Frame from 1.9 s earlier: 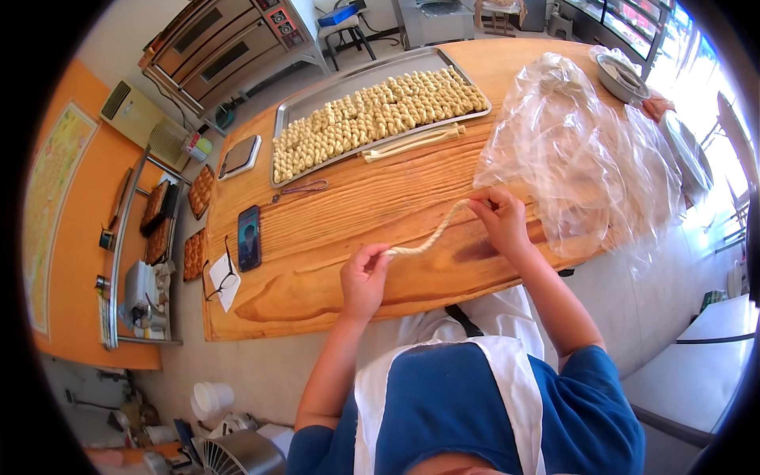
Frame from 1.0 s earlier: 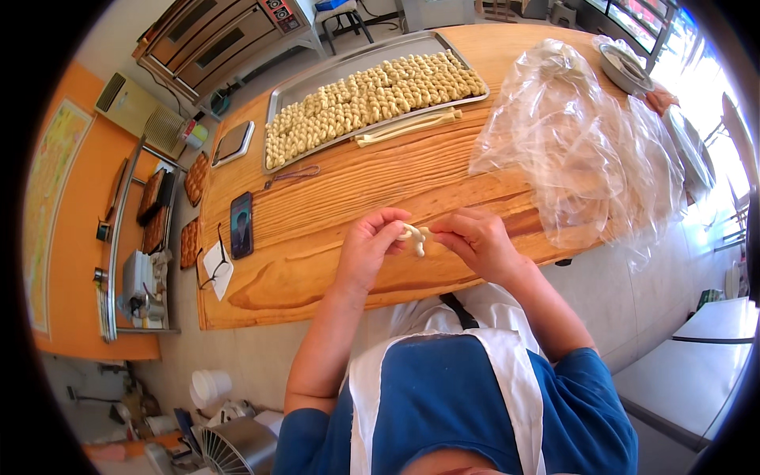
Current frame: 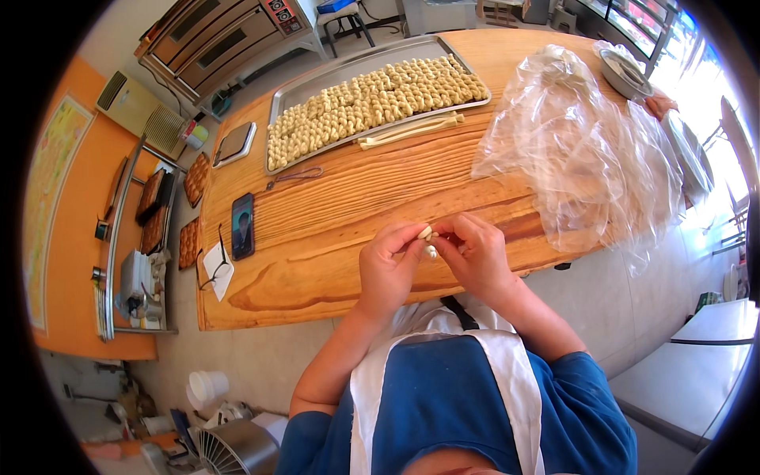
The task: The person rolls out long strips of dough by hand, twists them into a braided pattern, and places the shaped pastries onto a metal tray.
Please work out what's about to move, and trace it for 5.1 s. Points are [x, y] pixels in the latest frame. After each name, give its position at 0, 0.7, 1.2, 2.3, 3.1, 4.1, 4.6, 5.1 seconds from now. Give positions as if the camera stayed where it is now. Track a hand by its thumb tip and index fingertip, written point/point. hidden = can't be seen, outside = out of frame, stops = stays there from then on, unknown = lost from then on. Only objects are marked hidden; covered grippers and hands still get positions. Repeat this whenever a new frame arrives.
twisted dough rope: [429, 241] [436, 238] [431, 259] [466, 112] [443, 71] hidden hidden hidden
dough strip: [412, 134] [412, 134] [412, 134] [412, 134] [412, 134] [406, 182] [403, 232] [404, 264]
left hand: [421, 241]/[424, 227] [422, 247]/[420, 223] [413, 256]/[436, 253] [409, 204]/[409, 198] [419, 212]/[420, 208] [383, 216]/[383, 195] [364, 231]/[358, 215] [385, 293]/[346, 257]
right hand: [436, 240]/[439, 233] [439, 239]/[435, 226] [440, 249]/[445, 232] [463, 99]/[465, 98] [440, 67]/[437, 61] [401, 213]/[395, 208] [426, 199]/[422, 186] [446, 278]/[445, 224]

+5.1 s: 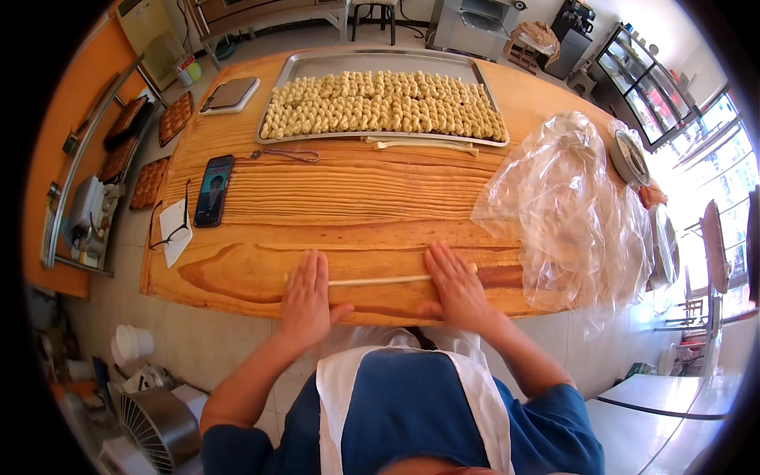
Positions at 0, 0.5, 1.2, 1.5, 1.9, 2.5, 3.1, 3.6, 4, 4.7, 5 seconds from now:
dough strip: [380, 280] [382, 288] [370, 280] [379, 234] [377, 245] [369, 251] [367, 274] [368, 282] [373, 265] [366, 265] [363, 283]
left hand: [350, 304]/[319, 255] [321, 319]/[287, 267] [303, 316]/[267, 269] [301, 233]/[265, 197] [287, 266]/[248, 228] [276, 278]/[240, 242] unknown
right hand: [416, 304]/[430, 250] [430, 298]/[445, 243] [451, 281]/[468, 232] [453, 201]/[474, 171] [457, 218]/[483, 186] [461, 233]/[488, 200] [457, 273]/[482, 233] unknown

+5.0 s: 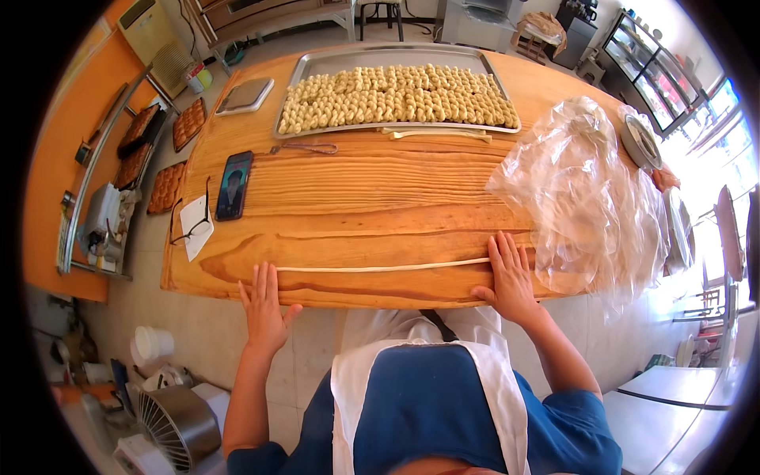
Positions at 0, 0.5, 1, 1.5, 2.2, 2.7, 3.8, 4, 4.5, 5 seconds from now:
dough strip: [385, 268] [410, 230] [436, 235] [456, 235] [440, 244] [386, 202] [394, 214] [389, 207] stops
left hand: [299, 294]/[270, 260] [414, 273]/[398, 229] [412, 281]/[406, 242] [406, 257]/[410, 231] [368, 253]/[369, 246] [331, 236]/[327, 224] [329, 232]/[325, 218] [327, 233]/[322, 219] stops
right hand: [472, 278]/[494, 231] [315, 247]/[317, 218] [468, 234]/[472, 215] [503, 245]/[506, 240] [505, 232]/[509, 230] [426, 146]/[426, 142] [465, 212]/[459, 207] [454, 189]/[448, 188] [452, 189]/[448, 185] [438, 175]/[443, 175]

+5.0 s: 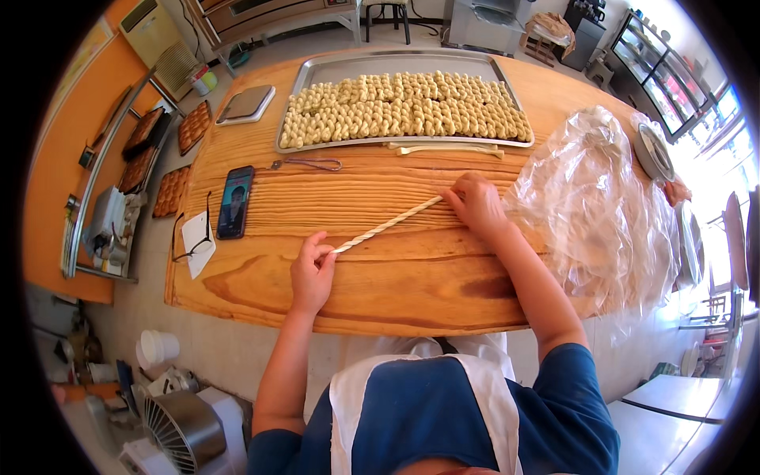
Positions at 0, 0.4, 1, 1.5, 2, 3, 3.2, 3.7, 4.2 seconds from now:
dough strip: [389, 223] [396, 234] [400, 226] [399, 235] [421, 243] [425, 274] [430, 268] [430, 273] [439, 275]
left hand: [331, 253]/[323, 234] [334, 252]/[326, 233] [333, 252]/[327, 233] [333, 252]/[326, 233] [359, 259]/[358, 243] [411, 257]/[416, 251] [424, 267]/[430, 254] [422, 276]/[425, 264] [426, 282]/[431, 272]
right hand: [447, 192]/[452, 192] [454, 231]/[455, 203] [465, 209]/[465, 208] [458, 223]/[459, 199] [476, 224]/[478, 220] [441, 278]/[441, 269] [439, 279]/[441, 268] stops

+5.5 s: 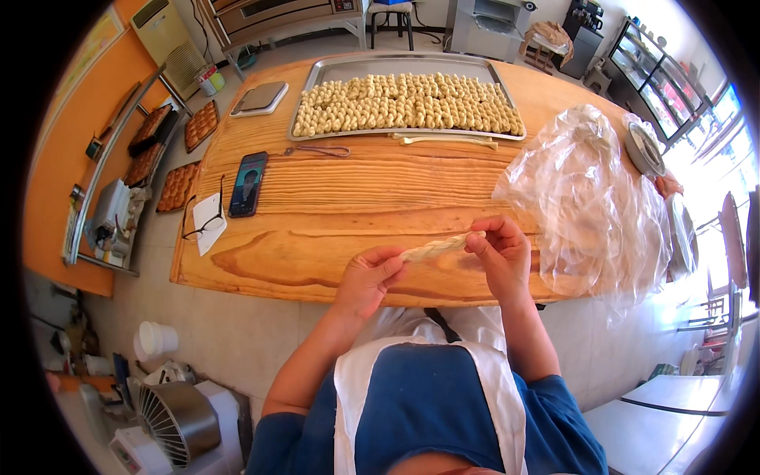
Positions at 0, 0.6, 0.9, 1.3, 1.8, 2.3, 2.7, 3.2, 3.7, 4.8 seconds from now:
dough strip: [435, 248] [458, 219] [503, 109] [498, 101] hidden hidden hidden hidden hidden hidden
dough strip: [449, 139] [449, 139] [449, 139] [449, 139] [449, 139] [454, 145] [433, 205] [388, 230] [399, 261] [391, 249]
left hand: [396, 261]/[403, 248] [427, 227]/[431, 217] [433, 216]/[435, 211] [437, 227]/[440, 222] [440, 224]/[441, 221] [437, 217]/[440, 212] [412, 219]/[419, 203] [350, 217]/[346, 204] [375, 292]/[352, 247] [334, 290]/[300, 240]
right hand: [465, 239]/[470, 228] [489, 207]/[491, 203] [514, 101]/[514, 99] [493, 93]/[496, 91] [455, 145]/[449, 125] [491, 163]/[499, 156] [460, 206]/[460, 197] [420, 184]/[417, 175] [429, 283]/[432, 234] [458, 262]/[478, 216]

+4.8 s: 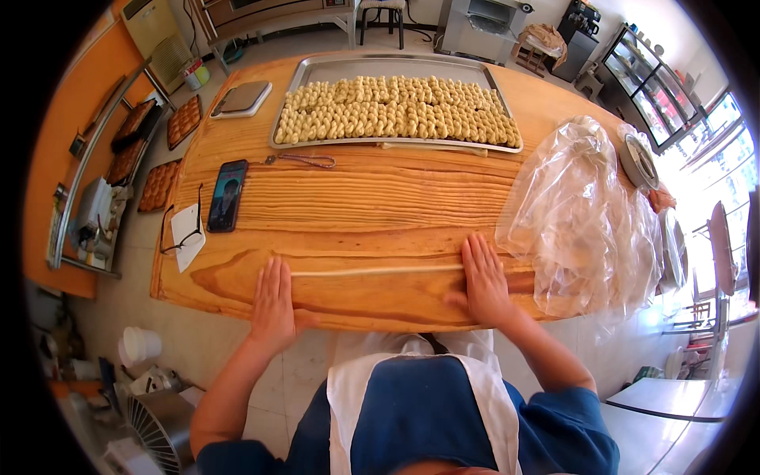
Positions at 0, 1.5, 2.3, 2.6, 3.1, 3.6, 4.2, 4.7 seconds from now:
dough strip: [378, 271] [377, 249] [372, 260] [373, 287] [370, 279] [372, 266] [373, 282] [371, 292]
left hand: [318, 310]/[281, 257] [303, 282]/[271, 238] [302, 290]/[268, 249] [297, 320]/[263, 277] [292, 305]/[259, 266] [289, 292]/[256, 255] [291, 321]/[256, 285] [293, 321]/[258, 284]
right hand: [447, 281]/[469, 233] [437, 260]/[456, 205] [441, 259]/[460, 203] [452, 299]/[466, 241] [450, 284]/[465, 226] [453, 276]/[467, 222] [458, 296]/[480, 244] [465, 308]/[484, 254]

